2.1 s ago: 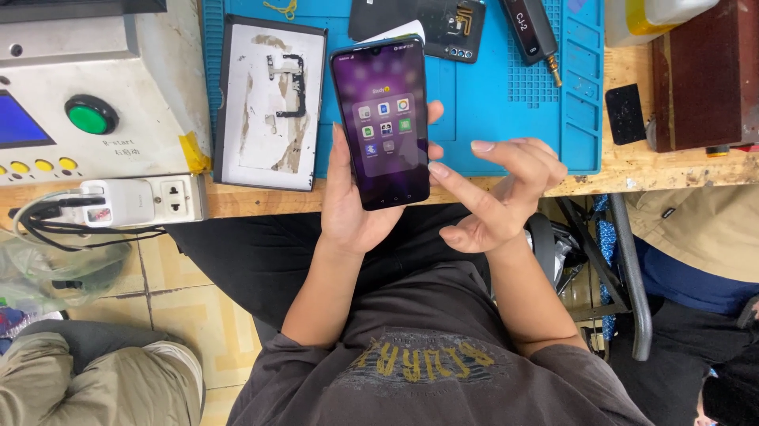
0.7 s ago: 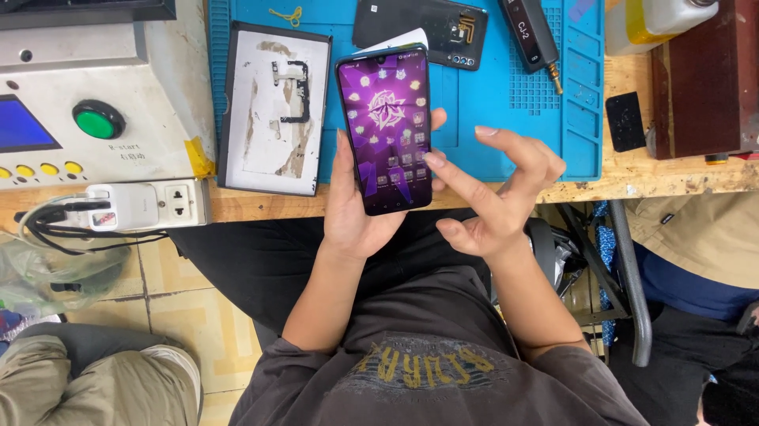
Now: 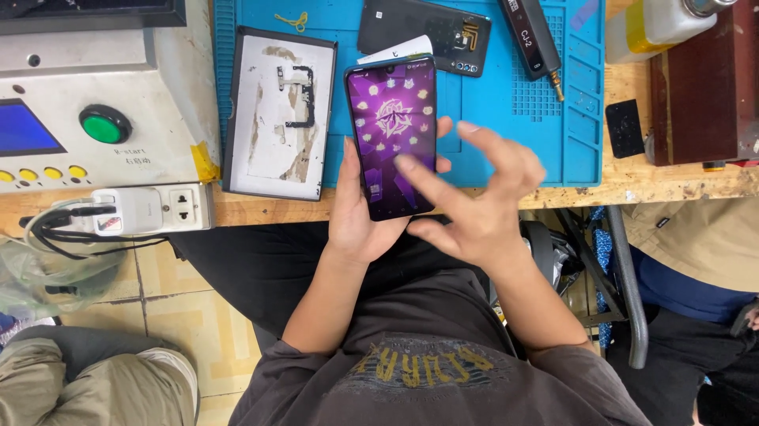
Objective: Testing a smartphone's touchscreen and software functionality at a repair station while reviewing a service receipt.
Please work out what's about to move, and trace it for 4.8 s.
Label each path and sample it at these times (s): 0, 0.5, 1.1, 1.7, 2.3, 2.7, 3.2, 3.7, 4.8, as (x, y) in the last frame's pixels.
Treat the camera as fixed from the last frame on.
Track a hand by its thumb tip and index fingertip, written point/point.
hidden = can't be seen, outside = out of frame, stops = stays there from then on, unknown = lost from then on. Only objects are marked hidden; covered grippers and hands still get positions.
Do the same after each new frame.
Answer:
right hand: (410, 237)/(407, 161) (451, 230)/(440, 155) (450, 230)/(442, 154) (428, 247)/(418, 173) (449, 236)/(434, 167) (463, 242)/(447, 172) (439, 227)/(432, 154) (414, 236)/(409, 163) (427, 229)/(424, 161)

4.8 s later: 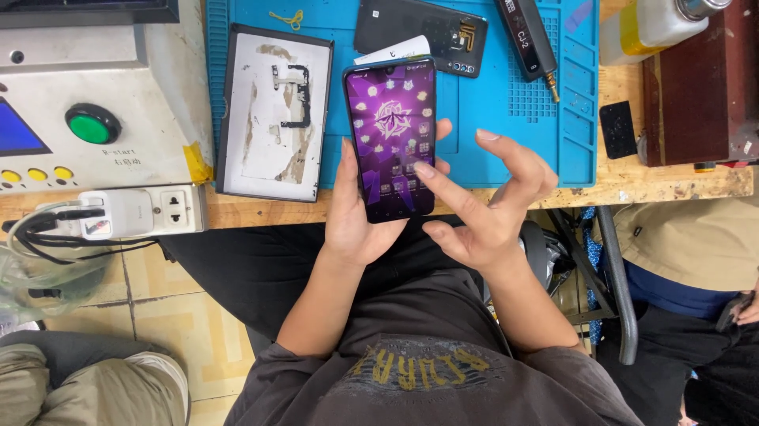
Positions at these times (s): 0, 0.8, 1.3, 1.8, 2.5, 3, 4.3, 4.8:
right hand: (428, 233)/(424, 164) (426, 223)/(419, 158) (439, 218)/(437, 153) (426, 200)/(424, 125) (429, 193)/(425, 124) (421, 188)/(417, 112) (380, 166)/(374, 89) (362, 163)/(354, 94)

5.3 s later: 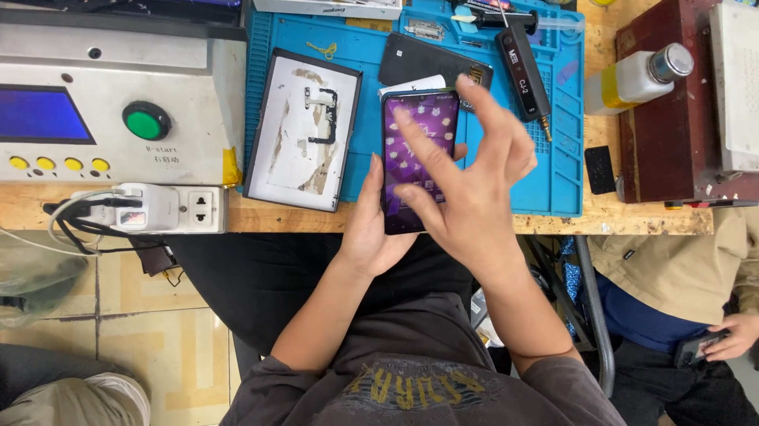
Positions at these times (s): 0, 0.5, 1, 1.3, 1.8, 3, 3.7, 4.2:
smartphone with purple screen: (419, 162) (417, 160) (420, 157) (414, 155) (413, 148) (410, 147) (410, 148) (412, 159)
right hand: (395, 178)/(401, 116) (396, 233)/(392, 169) (393, 245)/(393, 177) (402, 271)/(398, 209) (397, 275)/(393, 214) (432, 265)/(431, 204) (437, 244)/(435, 181) (426, 187)/(434, 126)

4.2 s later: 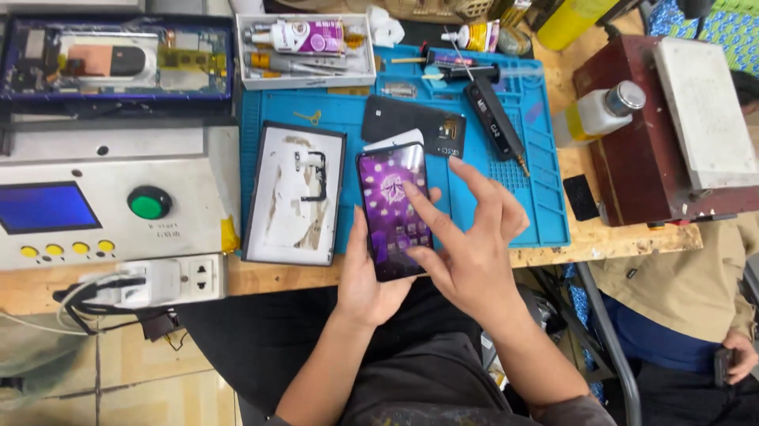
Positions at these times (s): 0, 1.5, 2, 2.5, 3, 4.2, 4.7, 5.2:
right hand: (409, 240)/(410, 183) (368, 219)/(375, 166) (378, 232)/(387, 175) (371, 244)/(374, 186) (383, 246)/(380, 191) (380, 309)/(374, 257) (379, 302)/(376, 251) (391, 318)/(382, 270)

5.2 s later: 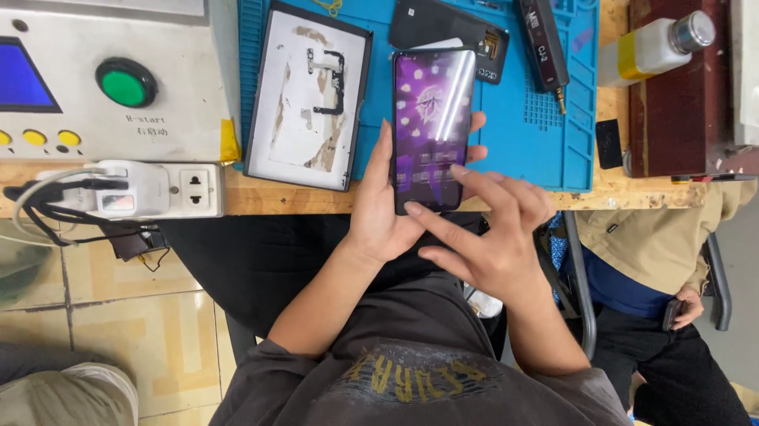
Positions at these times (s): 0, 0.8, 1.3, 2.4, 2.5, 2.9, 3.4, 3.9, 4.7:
right hand: (419, 255)/(413, 202) (437, 233)/(441, 170) (463, 235)/(469, 179) (429, 207)/(439, 156) (430, 209)/(439, 156) (426, 210)/(432, 145) (414, 251)/(413, 181) (422, 250)/(423, 187) (438, 257)/(439, 192)

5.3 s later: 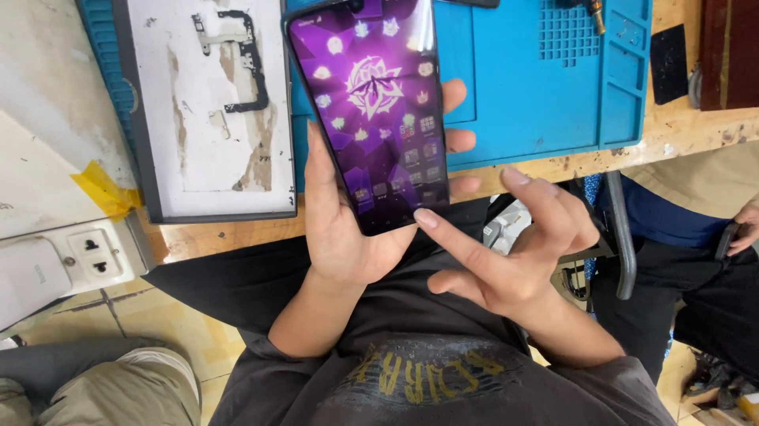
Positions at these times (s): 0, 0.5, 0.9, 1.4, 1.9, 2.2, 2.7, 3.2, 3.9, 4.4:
smartphone with purple screen: (374, 112) (365, 109) (362, 114) (384, 123) (387, 127) (392, 127) (391, 123) (389, 114) (385, 115) (380, 113)
right hand: (430, 294)/(426, 208) (439, 282)/(437, 195) (440, 259)/(437, 167) (440, 202)/(443, 81) (367, 183)/(378, 45) (333, 184)/(347, 46) (366, 231)/(367, 101) (391, 303)/(391, 211) (419, 288)/(425, 200) (437, 286)/(445, 198)

